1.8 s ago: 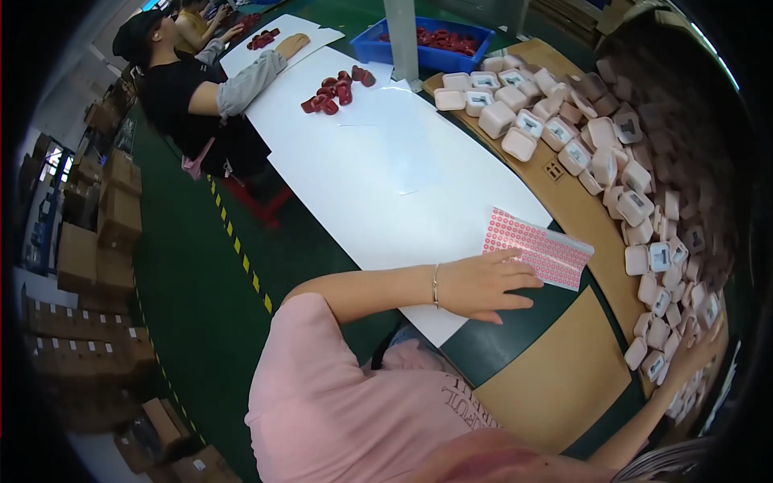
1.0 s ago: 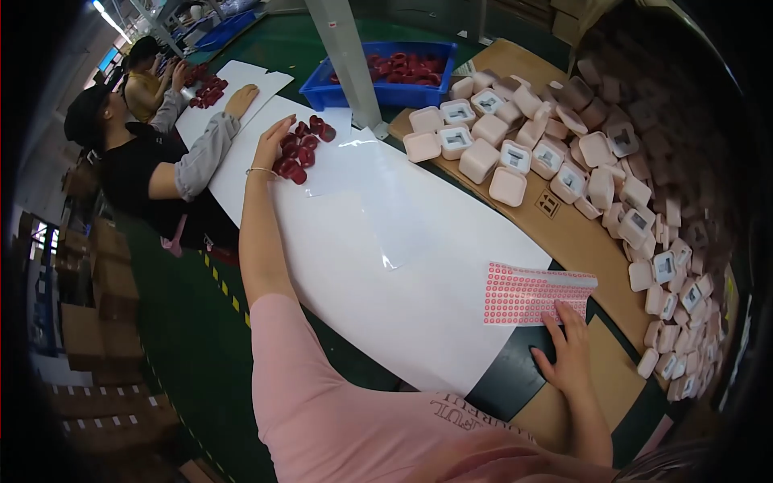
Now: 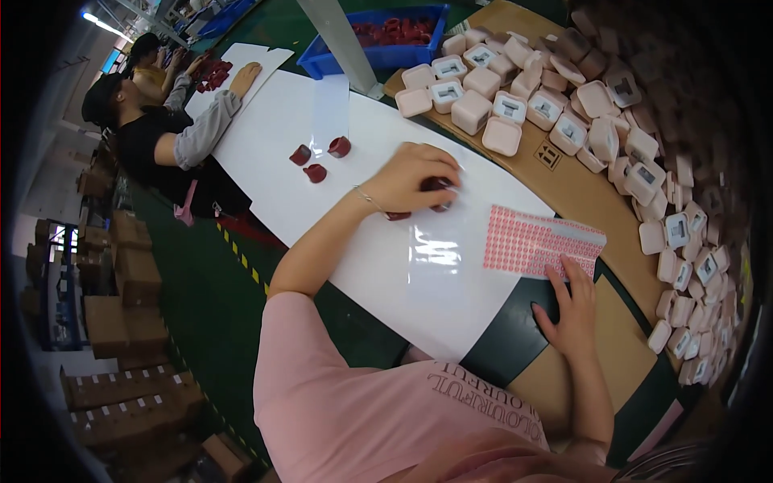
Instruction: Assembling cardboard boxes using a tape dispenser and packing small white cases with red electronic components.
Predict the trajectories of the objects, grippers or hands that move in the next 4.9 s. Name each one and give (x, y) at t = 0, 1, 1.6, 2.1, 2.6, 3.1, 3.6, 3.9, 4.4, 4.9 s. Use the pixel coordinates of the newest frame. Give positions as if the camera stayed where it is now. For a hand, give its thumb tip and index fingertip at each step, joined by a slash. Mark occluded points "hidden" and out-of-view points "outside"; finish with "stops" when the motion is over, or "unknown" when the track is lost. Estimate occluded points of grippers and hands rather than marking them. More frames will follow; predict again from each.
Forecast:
red ring-shaped counter: hidden (461, 194) (544, 278) (603, 307) (611, 319) (601, 339) hidden hidden hidden hidden
small white hinged case: hidden hidden hidden hidden (650, 237) (602, 333) (602, 340) (600, 330) (648, 364) (637, 367)
clear plastic sheet: (435, 248) (438, 229) (442, 219) stops
left hand: (447, 198)/(451, 188) (455, 252)/(469, 219) (532, 289)/(532, 272) (634, 216)/(651, 181) (634, 238)/(649, 220) (600, 307)/(609, 306) (607, 342)/(614, 328) (599, 356)/(623, 328) (582, 324)/(621, 304) (479, 197)/(472, 181)
right hand: (542, 310)/(551, 270) (575, 305)/(593, 276) (567, 325)/(583, 300) (594, 322)/(609, 302) (601, 330)/(624, 315) (588, 350)/(611, 335) (585, 360)/(616, 339) (629, 361)/(620, 309) (640, 367)/(668, 342) (628, 365)/(652, 345)

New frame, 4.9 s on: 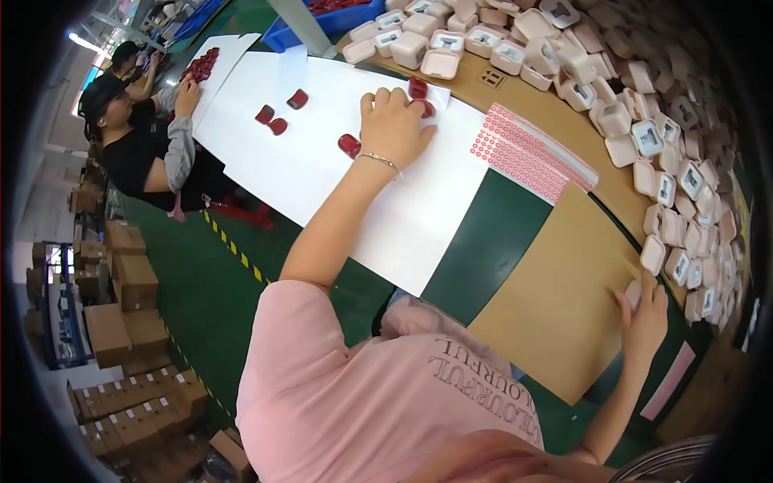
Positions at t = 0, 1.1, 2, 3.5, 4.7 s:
red ring-shaped counter: (425, 110) (587, 224) (564, 247) hidden hidden
small white hinged case: hidden (537, 55) (540, 234) (547, 247) (550, 260)
left hand: (429, 126)/(420, 113) (532, 66)/(532, 25) (548, 270)/(566, 220) (560, 274)/(567, 196) (551, 290)/(565, 229)
right hand: (625, 296)/(648, 271) (571, 238)/(588, 218) (547, 266)/(570, 245) (528, 273)/(572, 223) (547, 269)/(576, 226)

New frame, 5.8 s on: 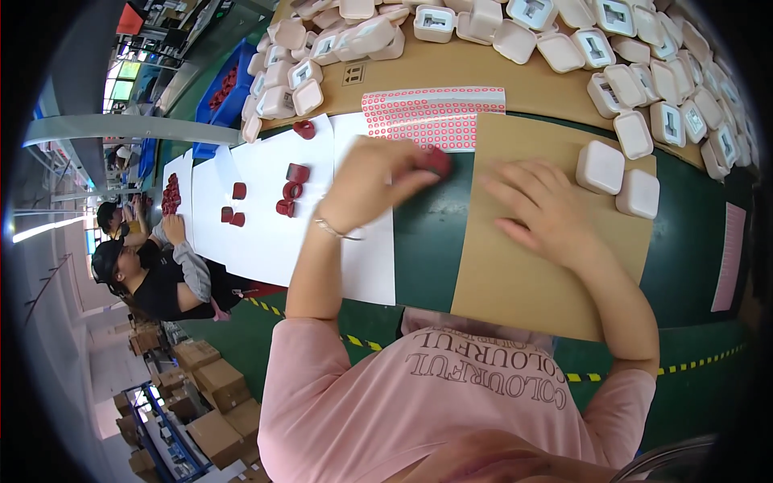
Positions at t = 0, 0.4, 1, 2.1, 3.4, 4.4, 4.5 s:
red ring-shaped counter: (434, 162) (521, 183) (521, 195) (485, 236) hidden hidden hidden
small white hinged case: (434, 23) (434, 23) (458, 149) (495, 234) (525, 184) (573, 151) (573, 151)
left hand: (424, 176)/(419, 165) (469, 113)/(431, 67) (468, 176)/(447, 108) (497, 216)/(502, 201) (522, 231)/(494, 135) (302, 189)/(286, 177) (303, 188)/(285, 174)
right hand: (509, 220)/(494, 183) (523, 200)/(529, 168) (516, 218)/(534, 175) (508, 255)/(523, 202) (513, 218)/(535, 149) (522, 213)/(511, 183) (519, 218)/(508, 189)

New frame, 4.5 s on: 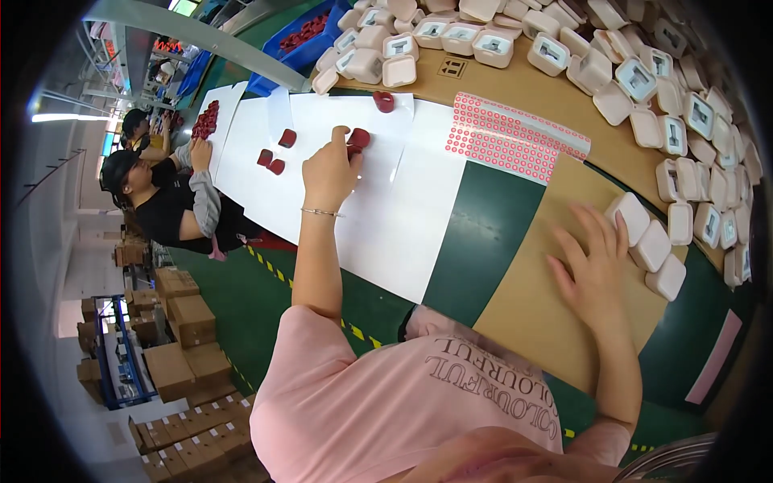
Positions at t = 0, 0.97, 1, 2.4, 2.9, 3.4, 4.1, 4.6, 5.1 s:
red ring-shaped counter: (353, 152) (557, 229) (559, 228) (543, 218) (534, 233) (531, 242) hidden hidden hidden
red ring-shaped counter: (359, 139) (359, 139) (359, 139) (359, 139) (359, 139) (359, 139) (359, 139) (359, 139) (386, 123)
small white hinged case: hidden hidden hidden (518, 210) (520, 224) (521, 232) (513, 201) (566, 196) (598, 191)
left hand: (358, 157)/(345, 138) (565, 136)/(588, 88) (566, 118)/(581, 71) (536, 249)/(533, 186) (532, 258)/(538, 201) (520, 236)/(530, 209) (531, 230)/(534, 163) (501, 199)/(507, 135) (393, 141)/(389, 135)
right hand: (561, 258)/(564, 229) (555, 244)/(565, 213) (557, 245)/(566, 215) (543, 242)/(562, 209) (527, 255)/(547, 222) (521, 264)/(546, 227) (497, 271)/(540, 196) (576, 226)/(577, 177) (541, 255)/(545, 210)

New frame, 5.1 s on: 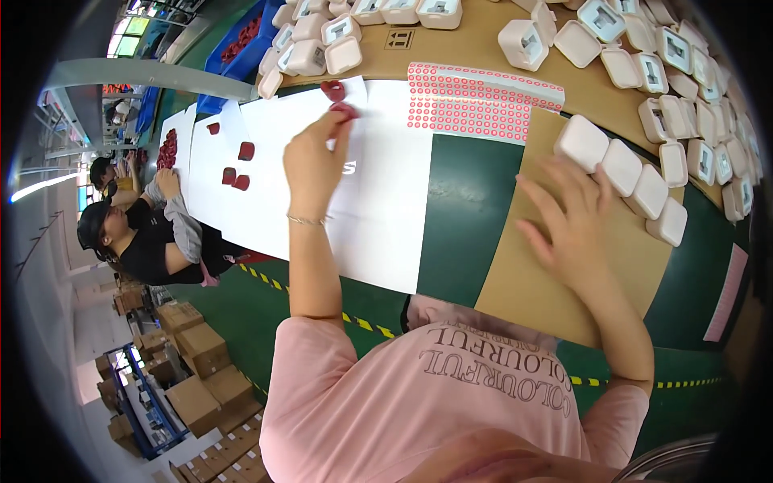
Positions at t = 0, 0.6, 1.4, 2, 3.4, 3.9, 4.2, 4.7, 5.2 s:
red ring-shaped counter: (342, 112) (568, 188) (517, 220) (522, 243) hidden hidden hidden hidden hidden
red ring-shaped counter: (303, 172) (303, 172) (303, 172) (303, 172) (303, 174) (514, 209) (511, 200) (518, 183) (541, 197)
small white hinged case: (523, 43) (523, 43) (505, 207) (513, 224) (628, 236) stops
small white hinged case: hidden hidden hidden hidden hidden hidden hidden (421, 21) (414, 59)
left hand: (354, 129)/(349, 124) (547, 65)/(548, 24) (499, 256)/(526, 178) (506, 264)/(540, 208) (308, 179)/(310, 163) (497, 213)/(510, 192) (459, 50)/(453, 21) (452, 42)/(438, 12) (436, 71)/(406, 29)
right hand: (534, 221)/(531, 174) (554, 208)/(586, 167) (515, 243)/(532, 209) (520, 259)/(527, 232) (603, 256)/(596, 221) (511, 225)/(517, 184) (506, 221)/(519, 180) (510, 211)/(518, 164) (530, 205)/(532, 184)

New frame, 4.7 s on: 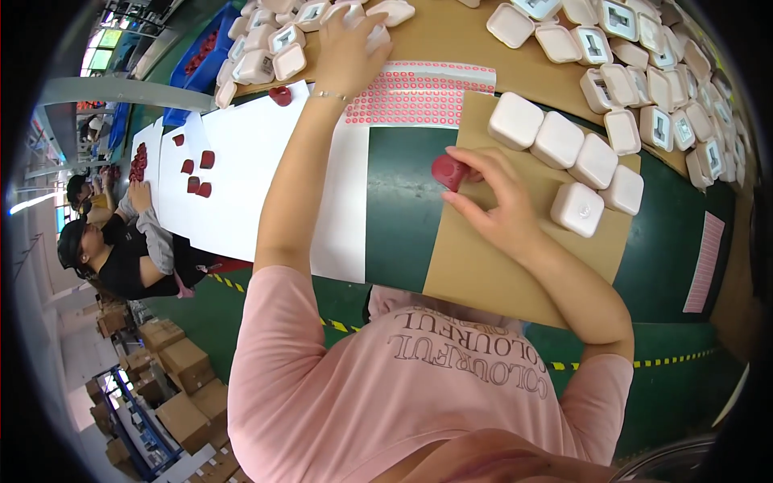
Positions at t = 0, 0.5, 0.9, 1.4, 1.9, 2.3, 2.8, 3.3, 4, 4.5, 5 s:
red ring-shaped counter: (449, 170) (479, 182) (492, 187) (487, 205) (460, 207) (450, 218) (441, 199) (436, 194) hidden hidden hidden
small white hinged case: (362, 27) (355, 64) (348, 53) (447, 183) (433, 188) (424, 174) (417, 180) (420, 189) (449, 191) (481, 215) (508, 212)
left hand: (392, 44)/(378, 17) (375, 73)/(346, 36) (369, 73)/(332, 36) (451, 219)/(454, 153) (439, 229)/(446, 154) (432, 217)/(427, 133) (442, 226)/(425, 139) (413, 205)/(433, 155) (456, 216)/(455, 182) (461, 275)/(475, 167) (240, 141)/(216, 123)
right hand: (449, 199)/(451, 153) (472, 192)/(471, 171) (471, 200)/(489, 173) (477, 222)/(491, 187) (446, 225)/(466, 179) (445, 233)/(452, 193) (448, 222)/(450, 180) (447, 224)/(453, 182) (466, 232)/(477, 150) (472, 223)/(480, 151) (513, 239)/(494, 175)

